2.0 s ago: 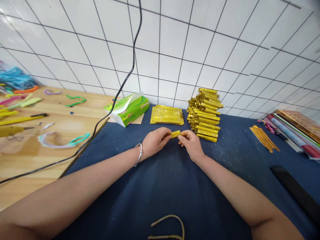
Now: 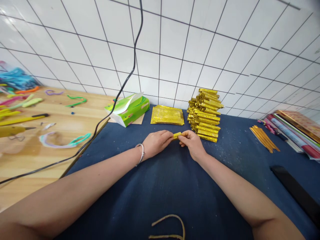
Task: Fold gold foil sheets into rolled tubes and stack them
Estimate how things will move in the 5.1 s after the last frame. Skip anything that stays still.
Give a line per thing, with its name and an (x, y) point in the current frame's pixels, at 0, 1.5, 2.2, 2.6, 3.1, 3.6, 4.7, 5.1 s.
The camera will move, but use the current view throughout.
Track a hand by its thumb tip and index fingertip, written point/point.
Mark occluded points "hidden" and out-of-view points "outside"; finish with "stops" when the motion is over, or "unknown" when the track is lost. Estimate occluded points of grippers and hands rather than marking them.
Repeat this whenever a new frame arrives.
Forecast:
right hand: (180, 136)/(182, 137) (181, 137)/(182, 136) (181, 137)/(181, 138) (181, 137)/(182, 138) (182, 136)/(182, 138) (182, 137)/(181, 130) (180, 138)/(180, 135) (178, 139)/(181, 138)

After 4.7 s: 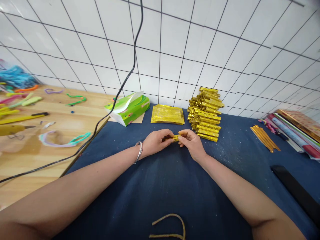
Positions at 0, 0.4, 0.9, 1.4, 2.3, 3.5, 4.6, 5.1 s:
left hand: (174, 140)/(175, 138) (173, 140)/(175, 136) (173, 142)/(176, 137) (173, 141)/(175, 136) (173, 139)/(175, 139) (172, 140)/(173, 139) (169, 139)/(169, 139) (166, 139)/(168, 134)

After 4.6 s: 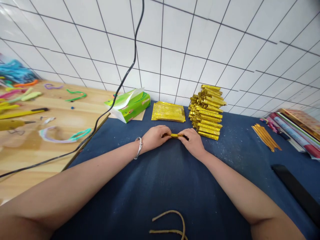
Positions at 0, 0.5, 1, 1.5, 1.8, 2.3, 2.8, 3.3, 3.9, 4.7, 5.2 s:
left hand: (170, 136)/(170, 137) (167, 136)/(168, 131) (163, 133)/(163, 130) (162, 133)/(164, 126) (162, 132)/(164, 126) (163, 131)/(163, 129) (162, 133)/(165, 129) (164, 133)/(167, 130) (163, 132)/(167, 131) (164, 135)/(165, 131) (164, 135)/(166, 131)

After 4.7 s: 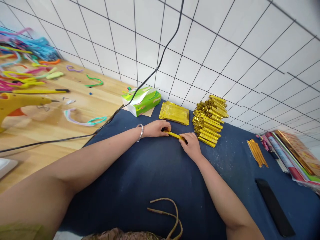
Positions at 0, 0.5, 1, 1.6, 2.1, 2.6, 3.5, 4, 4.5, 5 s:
gold foil tube: (174, 135) (174, 135) (174, 135) (174, 135) (175, 135) (176, 135) (175, 136) (174, 135) (174, 135) (178, 129)
left hand: (168, 135)/(170, 132) (168, 135)/(170, 132) (169, 127)/(167, 126) (169, 124)/(163, 129) (169, 135)/(169, 128) (169, 135)/(169, 132) (169, 137)/(169, 134) (169, 137)/(170, 133) (169, 136)/(170, 133) (169, 124)/(170, 125)
right hand: (181, 140)/(180, 136) (181, 140)/(179, 136) (185, 137)/(184, 135) (188, 136)/(187, 139) (183, 139)/(183, 135) (180, 140)/(180, 136) (181, 141)/(180, 137) (182, 140)/(180, 135) (181, 140)/(179, 135) (184, 138)/(183, 134)

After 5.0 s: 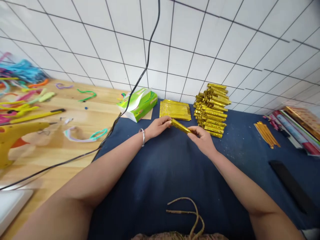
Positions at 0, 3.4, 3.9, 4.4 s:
gold foil tube: (182, 127) (171, 140) (175, 134) (184, 125)
right hand: (190, 135)/(188, 131) (179, 142)/(176, 138) (183, 137)/(180, 133) (190, 129)/(188, 125)

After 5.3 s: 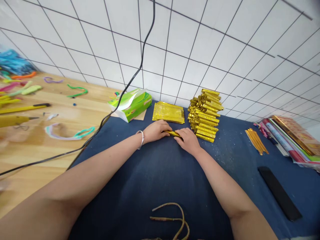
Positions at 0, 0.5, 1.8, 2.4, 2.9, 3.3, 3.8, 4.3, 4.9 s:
gold foil tube: (173, 133) (171, 133) (218, 103) (217, 93) (213, 93) stops
gold foil sheet with tan backing: (169, 113) (169, 113) (169, 113) (169, 113) (169, 113) (169, 113) (164, 110) (161, 110) (179, 100)
left hand: (170, 135)/(173, 131) (169, 135)/(172, 131) (171, 130)/(173, 128) (171, 129)/(173, 128) (171, 129)/(173, 128) (159, 112)/(161, 115) (150, 107)/(154, 109) (151, 108)/(155, 109) (167, 123)/(169, 117)
right hand: (176, 138)/(175, 132) (177, 137)/(175, 132) (224, 111)/(223, 105) (224, 98)/(224, 92) (222, 97)/(218, 94) (174, 115)/(172, 108) (170, 117)/(169, 113) (177, 112)/(175, 108) (191, 104)/(188, 105)

